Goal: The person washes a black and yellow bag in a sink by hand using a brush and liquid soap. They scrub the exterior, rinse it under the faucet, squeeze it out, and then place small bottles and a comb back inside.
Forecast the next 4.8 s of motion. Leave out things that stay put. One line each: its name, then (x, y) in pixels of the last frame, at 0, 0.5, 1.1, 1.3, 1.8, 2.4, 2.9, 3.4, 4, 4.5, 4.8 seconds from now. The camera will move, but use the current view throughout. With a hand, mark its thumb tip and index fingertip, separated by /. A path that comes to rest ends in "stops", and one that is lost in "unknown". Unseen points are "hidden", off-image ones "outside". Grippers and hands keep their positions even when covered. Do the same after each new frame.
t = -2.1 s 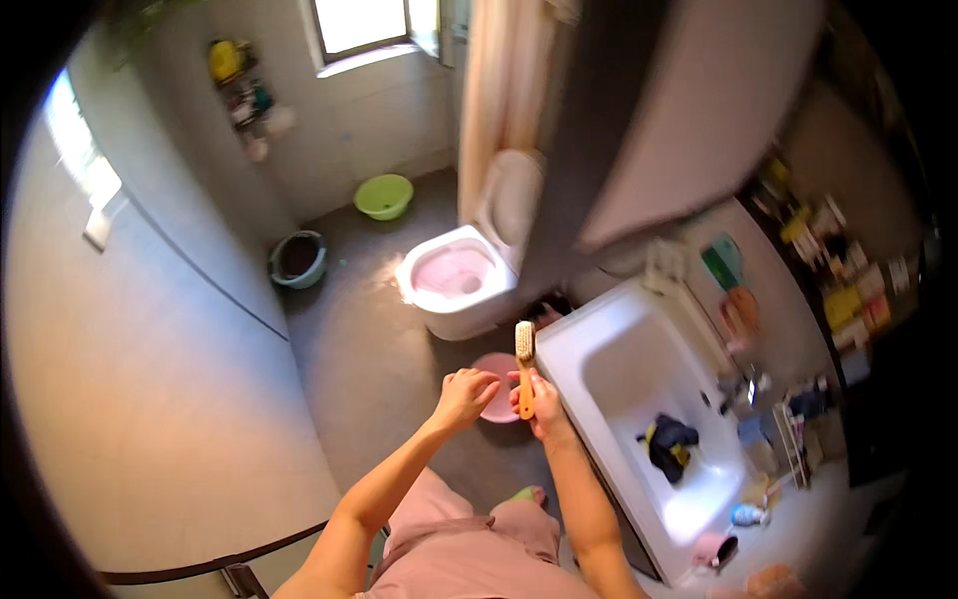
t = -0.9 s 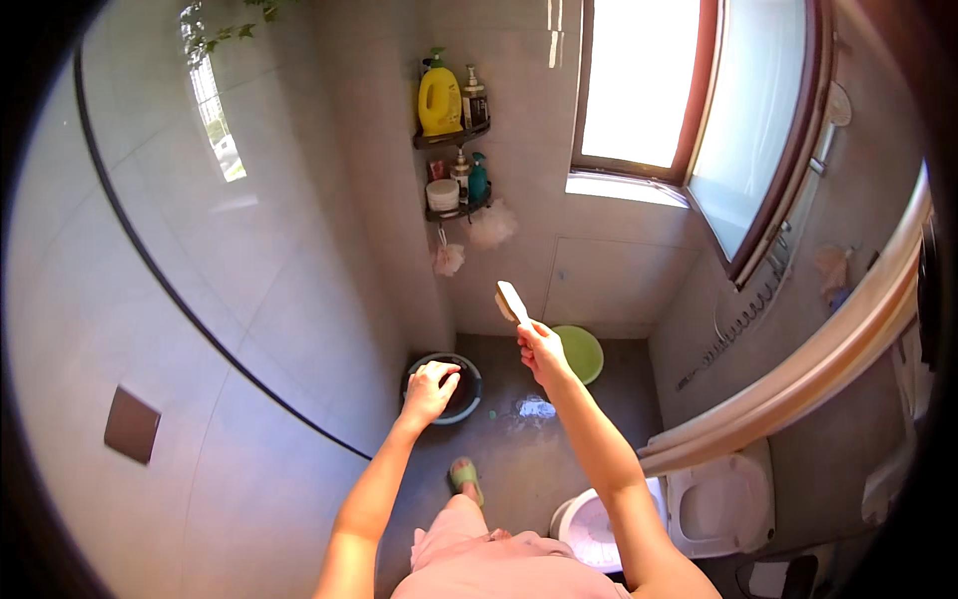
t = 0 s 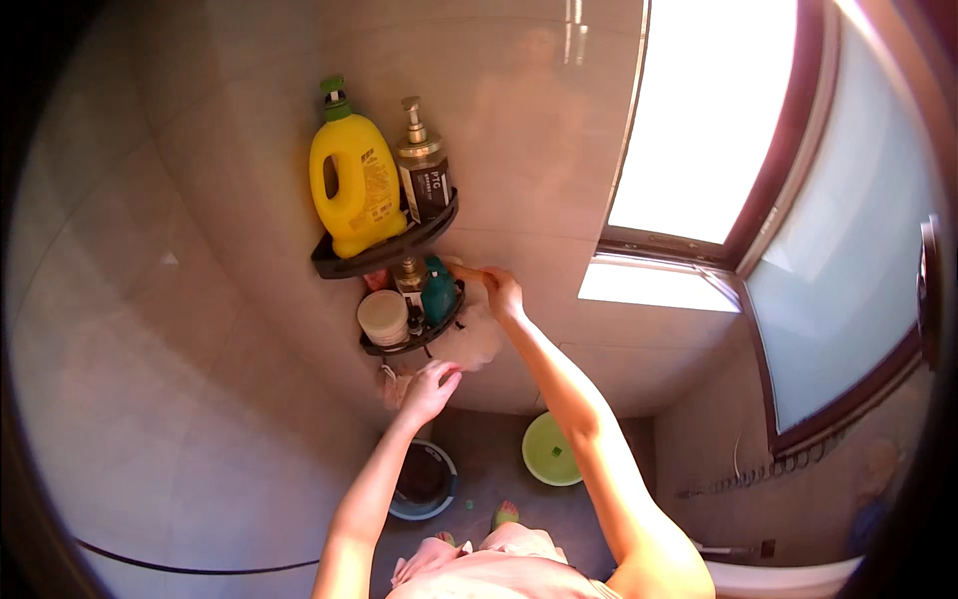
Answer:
wooden scrub brush: (470, 274) (450, 272) hidden hidden hidden hidden hidden hidden hidden hidden hidden
left hand: (460, 373)/(458, 365) (451, 378)/(450, 372) (573, 565)/(575, 564) outside unknown
right hand: (488, 272)/(486, 265) (468, 289)/(466, 266) (594, 558)/(573, 570) outside unknown

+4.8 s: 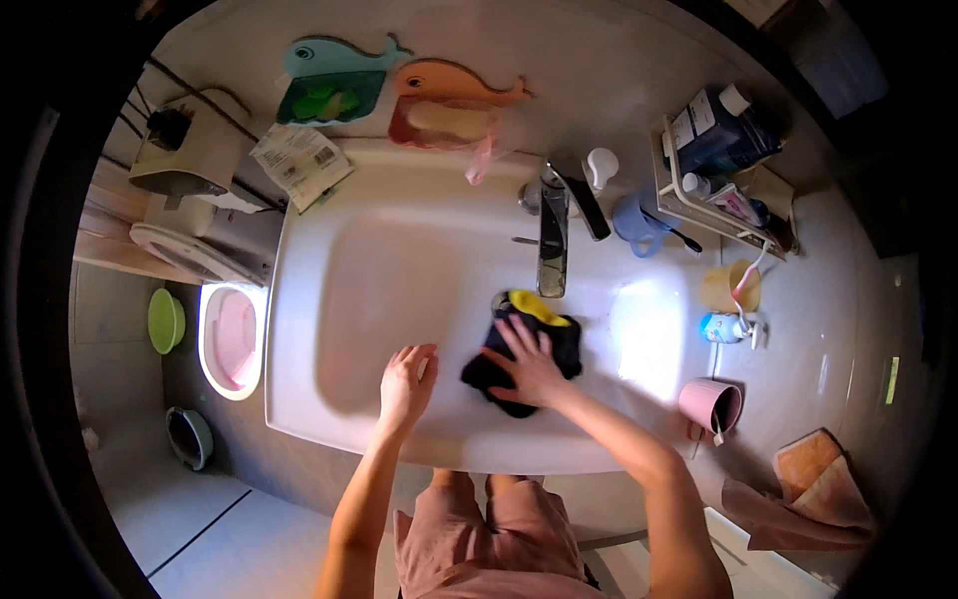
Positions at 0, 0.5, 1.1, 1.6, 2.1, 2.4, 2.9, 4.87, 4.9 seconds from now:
black and yellow cloth: (524, 350) (544, 320) (581, 337) (644, 299) (617, 316) (650, 279) (617, 286) (614, 295) (614, 295)
blue plastic cup: (639, 223) (639, 223) (639, 223) (639, 223) (639, 223) (639, 223) (591, 240) (476, 304) (489, 305)
black toothbrush: (672, 231) (672, 231) (672, 231) (672, 231) (672, 231) (672, 231) (555, 268) (437, 302) (449, 304)
chrome faucet lever: (585, 204) (585, 204) (585, 204) (585, 204) (585, 204) (585, 204) (585, 204) (571, 179) (570, 177)
left hand: (434, 354)/(434, 346) (461, 354)/(462, 345) (608, 344)/(609, 311) (648, 289)/(660, 258) (625, 305)/(639, 265) (663, 277)/(679, 245) (625, 287)/(649, 267) (454, 289)/(447, 291) (458, 291)/(452, 293)
right hand: (494, 388)/(487, 348) (521, 322)/(511, 293) (610, 390)/(614, 370) (615, 391)/(621, 377) (630, 385)/(640, 363) (623, 389)/(628, 374) (638, 322)/(665, 293) (595, 186)/(573, 208) (594, 185)/(573, 208)

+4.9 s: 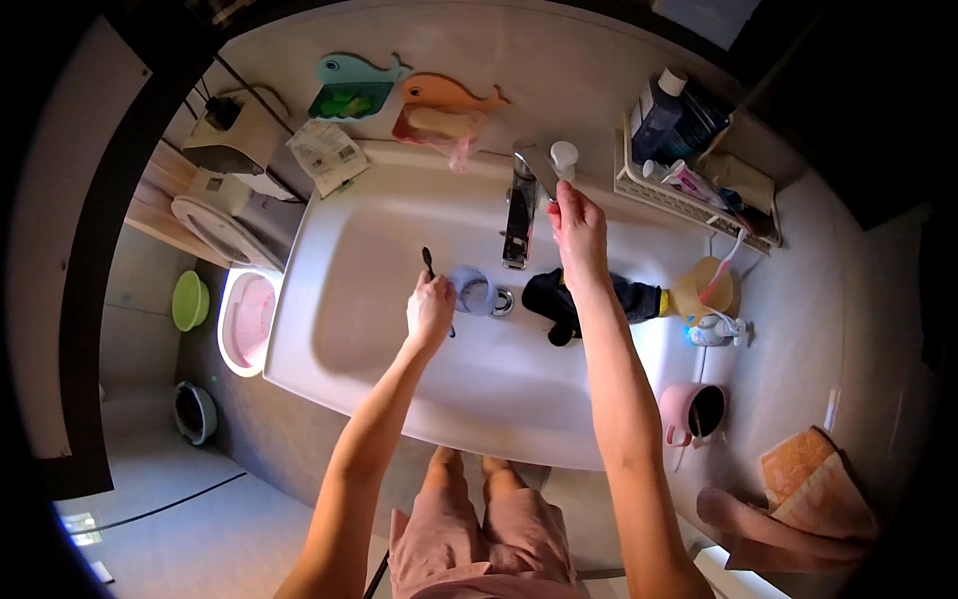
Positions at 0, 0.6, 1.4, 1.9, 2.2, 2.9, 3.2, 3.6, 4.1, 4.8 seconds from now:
blue plastic cup: (472, 291) (510, 286) (563, 320) (511, 288) (517, 303) (531, 276) (547, 338) (543, 336) (510, 333) (602, 304)
black toothbrush: (436, 286) (462, 305) (520, 288) (464, 296) (469, 287) (476, 273) (450, 278) (442, 292) (424, 295) (615, 266)
left hand: (451, 283)/(446, 285) (466, 278)/(476, 287) (531, 250)/(538, 265) (470, 262)/(472, 285) (481, 262)/(488, 271) (479, 281)/(479, 278) (462, 281)/(458, 279) (446, 287)/(447, 285) (404, 283)/(414, 289) (573, 334)/(564, 280)
right hand: (562, 179)/(545, 202) (508, 289)/(524, 267) (591, 307)/(552, 320) (505, 296)/(514, 268) (523, 279)/(512, 297) (543, 319)/(550, 251) (563, 365)/(567, 306) (557, 371)/(570, 305) (520, 358)/(532, 306) (573, 333)/(616, 294)

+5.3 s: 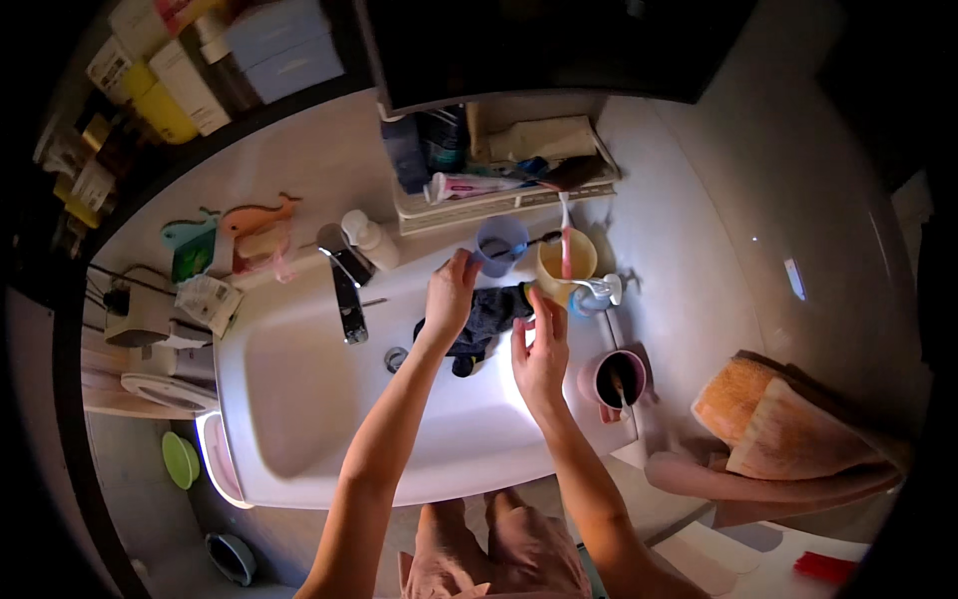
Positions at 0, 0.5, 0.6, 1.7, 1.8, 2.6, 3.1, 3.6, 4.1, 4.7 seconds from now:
black and yellow cloth: (482, 319) (482, 319) (482, 319) (482, 319) (482, 319) (482, 319) (482, 319) (482, 319) (482, 319) (517, 301)
blue plastic cup: (498, 244) (548, 221) stops
black toothbrush: (527, 243) (568, 212) stops
yellow plastic cup: (566, 261) (566, 261) (566, 261) (566, 261) (595, 285) (573, 279) (564, 321) (589, 327) (599, 326) (599, 326)
pink and white toothbrush: (566, 238) (566, 238) (566, 238) (566, 238) (580, 242) (554, 281) (543, 334) (592, 348) (606, 346) (606, 346)
blue soap pump bottle: (593, 297) (593, 297) (593, 297) (604, 337) (603, 337) (603, 328) (582, 275) (580, 282) (589, 284) (618, 237)
left hand: (478, 261)/(470, 262) (531, 241)/(521, 235) (526, 251)/(517, 240) (571, 263)/(552, 229) (583, 243)/(568, 223) (557, 286)/(561, 266) (537, 311)/(538, 293) (571, 324)/(569, 296) (535, 305)/(536, 289) (523, 303)/(520, 268)
right hand: (519, 318)/(540, 284) (540, 347)/(575, 310) (584, 328)/(606, 290) (622, 335)/(625, 314) (621, 335)/(624, 313) (617, 324)/(621, 302) (598, 265)/(598, 246) (595, 273)/(598, 247) (609, 273)/(609, 253) (641, 251)/(654, 230)

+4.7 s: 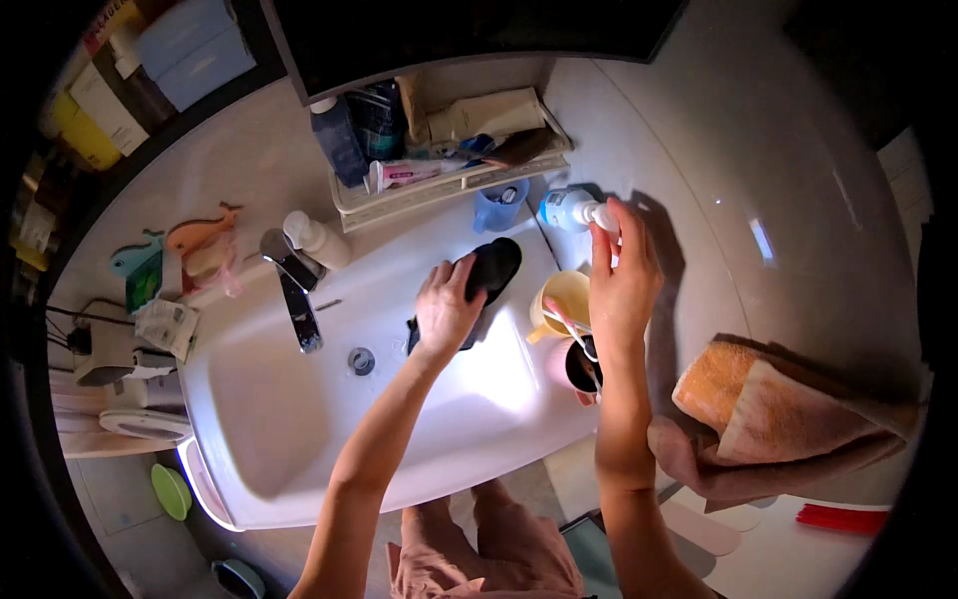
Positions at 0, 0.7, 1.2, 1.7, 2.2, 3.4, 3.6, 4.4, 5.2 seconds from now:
black and yellow cloth: (473, 288) (484, 281) (417, 328) (439, 275) (462, 315) (438, 398) (447, 381) (386, 395) (359, 398)
blue soap pump bottle: (573, 211) (571, 238) (569, 239) (541, 251) (541, 258) stops
left hand: (479, 289)/(472, 253) (527, 276)/(543, 268) (415, 325)/(425, 314) (470, 253)/(469, 225) (493, 324)/(510, 305) (477, 396)/(493, 351) (465, 408)/(466, 365) (413, 427)/(398, 383) (360, 426)/(351, 414)
right hand: (599, 224)/(611, 201) (596, 224)/(603, 204) (588, 221)/(600, 205) (554, 237)/(566, 227) (557, 240)/(567, 233) (484, 400)/(499, 363) (480, 385)/(496, 347) (402, 347)/(394, 338) (365, 358)/(354, 337)

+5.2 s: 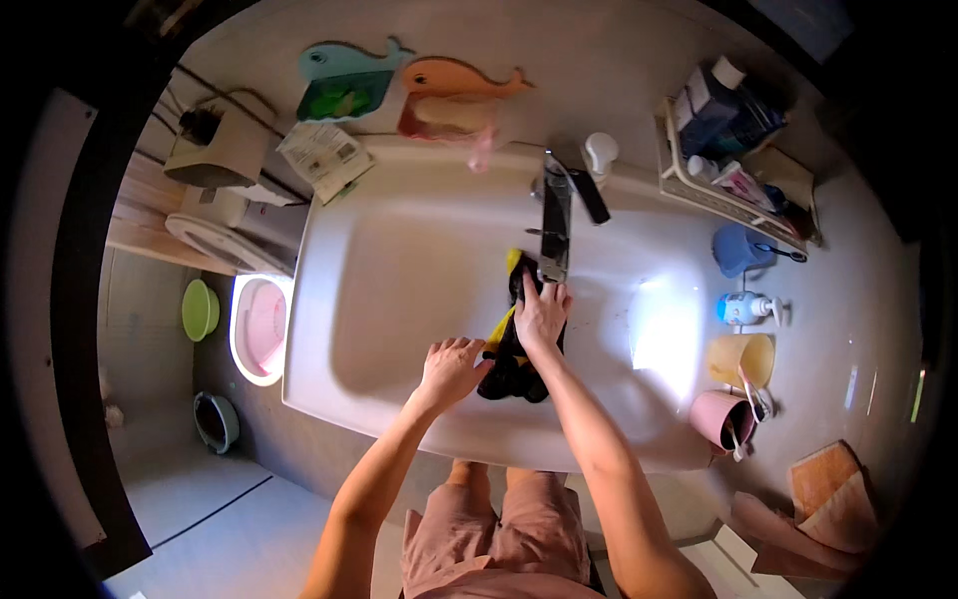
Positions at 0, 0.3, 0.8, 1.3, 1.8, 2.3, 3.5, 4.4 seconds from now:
black and yellow cloth: (516, 337) (501, 301) (411, 265) (365, 306) (415, 357) (558, 369) (603, 358) (569, 329)
left hand: (489, 360)/(482, 343) (426, 345)/(417, 330) (370, 343)/(373, 332) (281, 358)/(283, 347) (324, 385)/(327, 376) (471, 359)/(473, 340) (559, 386)/(571, 347) (547, 376)/(553, 331)
right hand: (523, 296)/(525, 271) (463, 254)/(463, 227) (383, 234)/(367, 209) (306, 335)/(301, 333) (415, 417)/(403, 423) (587, 416)/(573, 424) (606, 328)/(611, 312) (568, 303)/(575, 277)

